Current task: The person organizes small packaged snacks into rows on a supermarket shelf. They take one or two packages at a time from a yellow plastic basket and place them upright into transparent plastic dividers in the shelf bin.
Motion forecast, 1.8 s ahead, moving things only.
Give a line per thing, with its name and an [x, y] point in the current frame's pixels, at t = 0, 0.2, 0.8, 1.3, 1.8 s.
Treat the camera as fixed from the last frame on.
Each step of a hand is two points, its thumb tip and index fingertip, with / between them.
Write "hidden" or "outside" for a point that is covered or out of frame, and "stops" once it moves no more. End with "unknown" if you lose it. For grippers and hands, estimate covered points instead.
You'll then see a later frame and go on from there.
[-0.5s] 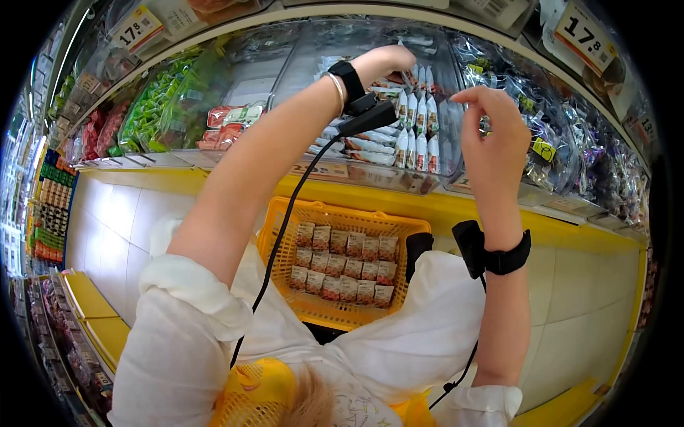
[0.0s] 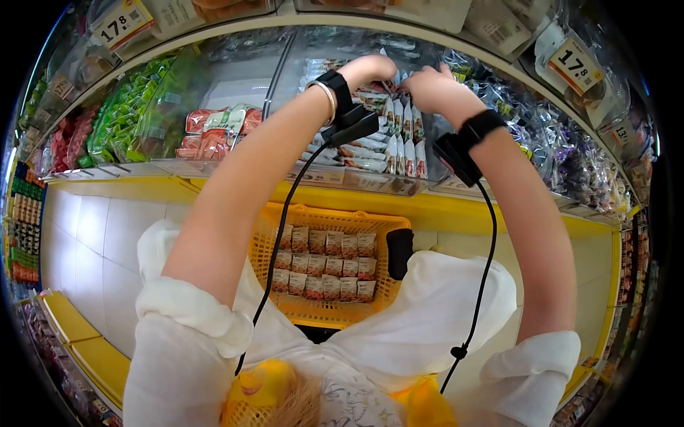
small white snack packet: [394, 81] [397, 84] [403, 84] [408, 85] [399, 78]
left hand: [396, 72]/[392, 82] [383, 78]/[378, 81] [399, 84]/[389, 75] [394, 87]/[389, 83] [394, 76]/[385, 75]
right hand: [424, 93]/[411, 88] [422, 85]/[396, 84] [419, 86]/[421, 85] [423, 84]/[424, 88] [421, 88]/[422, 92]

